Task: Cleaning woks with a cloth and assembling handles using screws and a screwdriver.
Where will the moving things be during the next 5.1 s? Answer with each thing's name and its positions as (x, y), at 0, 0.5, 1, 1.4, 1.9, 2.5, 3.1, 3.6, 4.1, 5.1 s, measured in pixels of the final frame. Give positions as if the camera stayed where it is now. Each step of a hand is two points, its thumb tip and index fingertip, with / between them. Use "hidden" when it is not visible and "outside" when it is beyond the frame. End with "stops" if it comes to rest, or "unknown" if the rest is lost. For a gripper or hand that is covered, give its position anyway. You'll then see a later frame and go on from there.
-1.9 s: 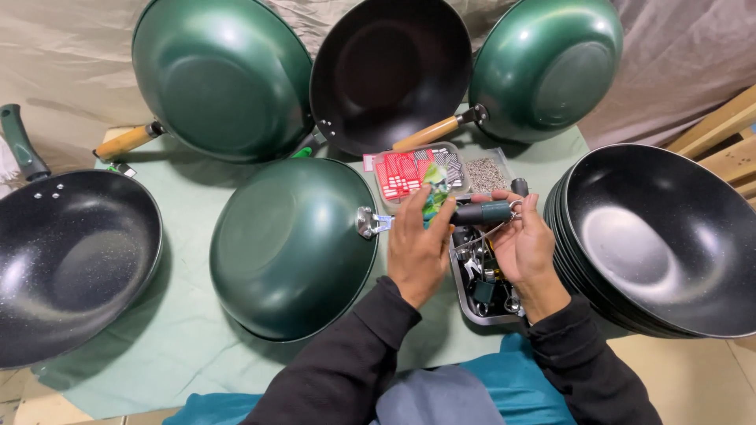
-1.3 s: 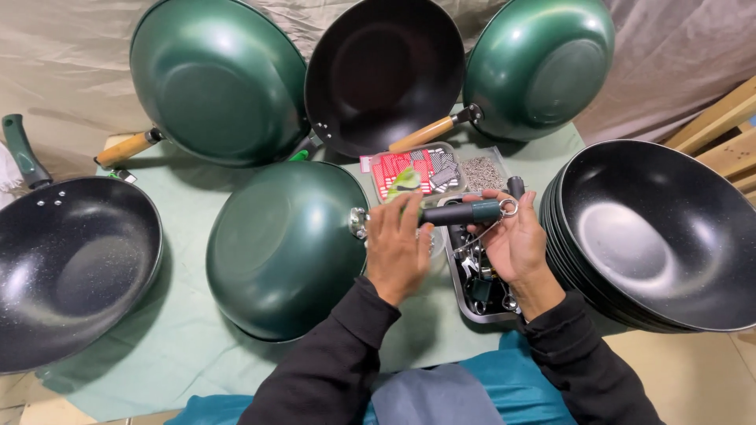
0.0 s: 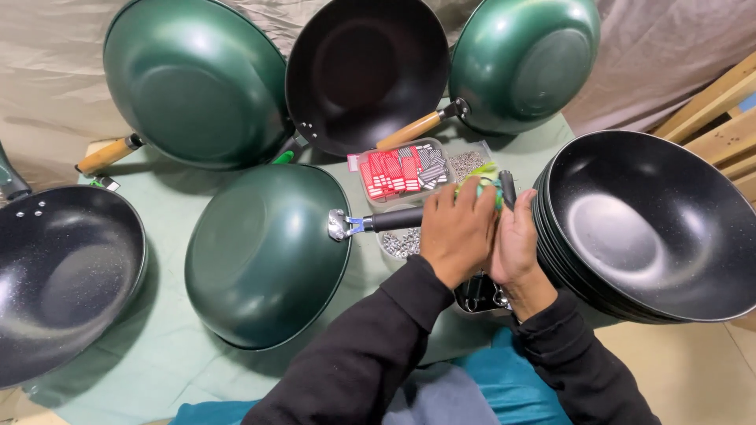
green patterned cloth: (482, 189) (475, 198) (393, 208) (447, 200) (445, 204) (421, 207) (484, 191) (421, 208) (365, 226) (352, 220)
left hand: (496, 203)/(491, 184) (466, 225)/(487, 200) (398, 228)/(390, 200) (460, 225)/(452, 195) (445, 228)/(451, 202) (436, 231)/(427, 204) (494, 212)/(500, 198) (420, 228)/(426, 204) (362, 252)/(373, 232) (356, 237)/(365, 228)
right hand: (540, 194)/(476, 183) (535, 193)/(471, 180) (530, 190)/(472, 183) (531, 193)/(477, 183) (530, 197)/(480, 189) (533, 195)/(475, 190) (533, 198)/(483, 196) (527, 193)/(482, 186) (491, 201)/(488, 185) (496, 202)/(495, 186)

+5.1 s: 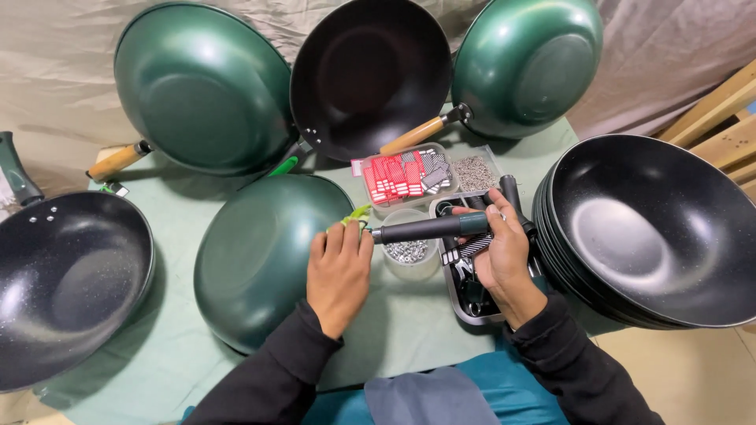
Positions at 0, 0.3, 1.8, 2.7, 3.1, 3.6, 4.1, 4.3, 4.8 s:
green patterned cloth: (354, 223) (354, 238) (397, 219) (405, 212) (444, 210) (434, 215) (446, 214) (478, 208) (404, 218)
left hand: (358, 240)/(367, 231) (361, 275)/(363, 245) (411, 243)/(408, 218) (402, 231)/(411, 207) (448, 230)/(459, 207) (429, 233)/(443, 209) (443, 241)/(456, 213) (479, 235)/(490, 212) (400, 244)/(413, 218)
right hand: (497, 205)/(497, 190) (496, 205)/(490, 186) (504, 203)/(491, 189) (519, 201)/(490, 191) (523, 204)/(493, 194) stops

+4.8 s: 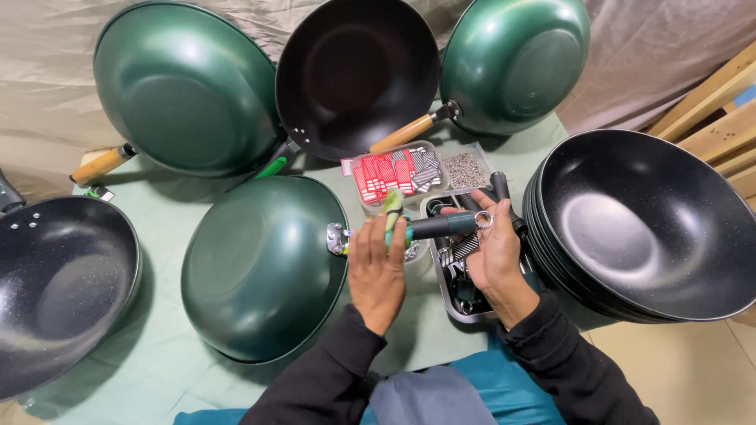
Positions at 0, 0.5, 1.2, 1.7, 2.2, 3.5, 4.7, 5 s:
green patterned cloth: (393, 217) (455, 207) (396, 216) (449, 218) (386, 239) (406, 213) (400, 215) (451, 208)
left hand: (390, 244)/(402, 217) (455, 242)/(470, 211) (396, 249)/(399, 212) (445, 249)/(470, 223) (392, 260)/(404, 240) (405, 216)/(413, 209) (399, 227)/(405, 213) (451, 230)/(462, 208)

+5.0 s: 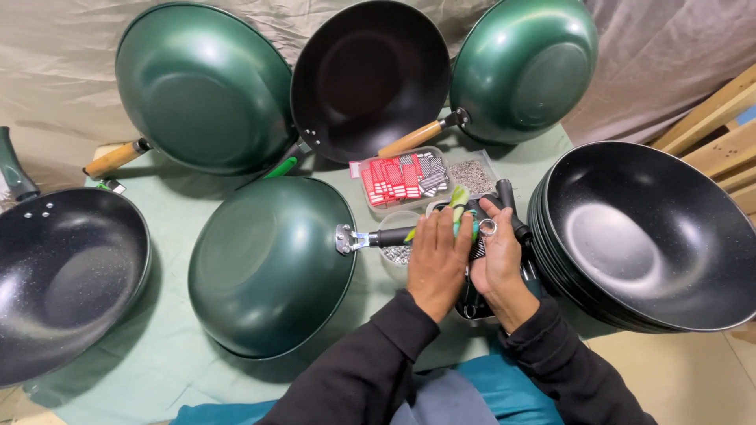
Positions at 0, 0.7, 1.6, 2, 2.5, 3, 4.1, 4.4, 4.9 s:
green wok with black interior and grey-green handle: (272, 267) (272, 267) (262, 274) (266, 279) (261, 275) (245, 218) (269, 289) (253, 302) (244, 308)
green patterned cloth: (458, 210) (373, 224) (330, 290) (333, 304) (346, 324) (396, 279) (393, 296) stops
left hand: (457, 231)/(469, 210) (369, 245)/(377, 222) (329, 310)/(336, 290) (330, 324)/(338, 305) (357, 336)/(363, 333) (412, 312)/(402, 277) (208, 238)/(178, 211) (160, 253)/(167, 246) (115, 325)/(121, 319)
right hand: (515, 213)/(487, 203) (514, 208)/(487, 198) (478, 213)/(460, 210) (416, 273)/(420, 249) (410, 268)/(408, 245) (412, 264)/(414, 242) (434, 272)/(439, 254) (424, 257)/(430, 232) (364, 263)/(374, 213)

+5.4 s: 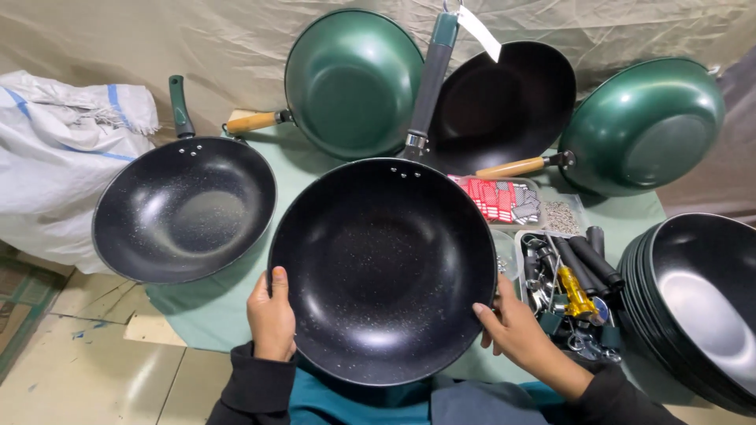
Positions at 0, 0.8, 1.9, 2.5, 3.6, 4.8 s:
green wok with black interior and grey-green handle: (382, 272) (339, 292) (209, 230) (198, 212) (203, 213) (216, 194)
left hand: (279, 273)/(288, 267) (218, 352)/(235, 342) (96, 287)/(79, 282) (90, 253)/(70, 247) (117, 257)/(89, 254) (295, 267)/(285, 241)
right hand: (481, 310)/(489, 269) (428, 304)/(439, 250) (280, 195)/(281, 173) (259, 184)/(267, 165) (264, 189)/(274, 170) (335, 243)/(331, 227)

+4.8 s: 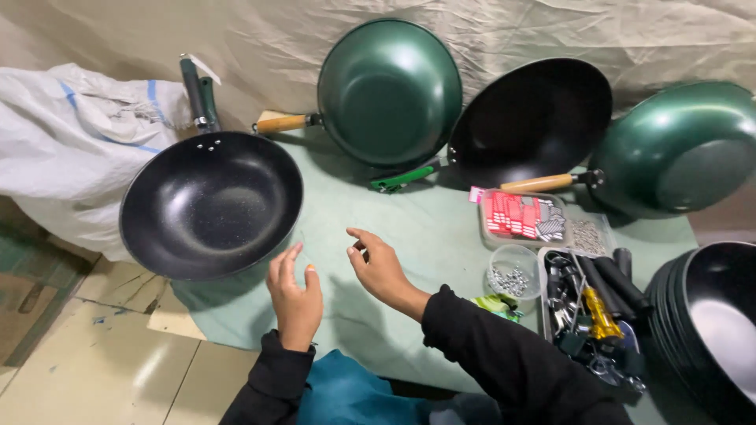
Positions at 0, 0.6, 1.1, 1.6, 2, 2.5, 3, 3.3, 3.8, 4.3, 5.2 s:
black wok without a handle: (726, 321) (726, 321) (726, 321) (726, 321) (726, 321) outside outside outside outside outside (695, 259)
left hand: (312, 269)/(303, 243) (540, 305)/(542, 298) (708, 341)/(695, 341) (717, 333)/(689, 333) (701, 324)/(681, 326) (717, 329)/(691, 336) (738, 335)/(716, 344) (740, 338)/(716, 345) (733, 352)/(713, 360) (699, 354)/(685, 361) (556, 321)/(540, 285)
right hand: (352, 247)/(348, 230) (578, 309)/(572, 293) outside outside outside outside outside/(744, 406) outside/(748, 408) outside/(742, 406) (734, 403)/(722, 404) (633, 355)/(611, 347)

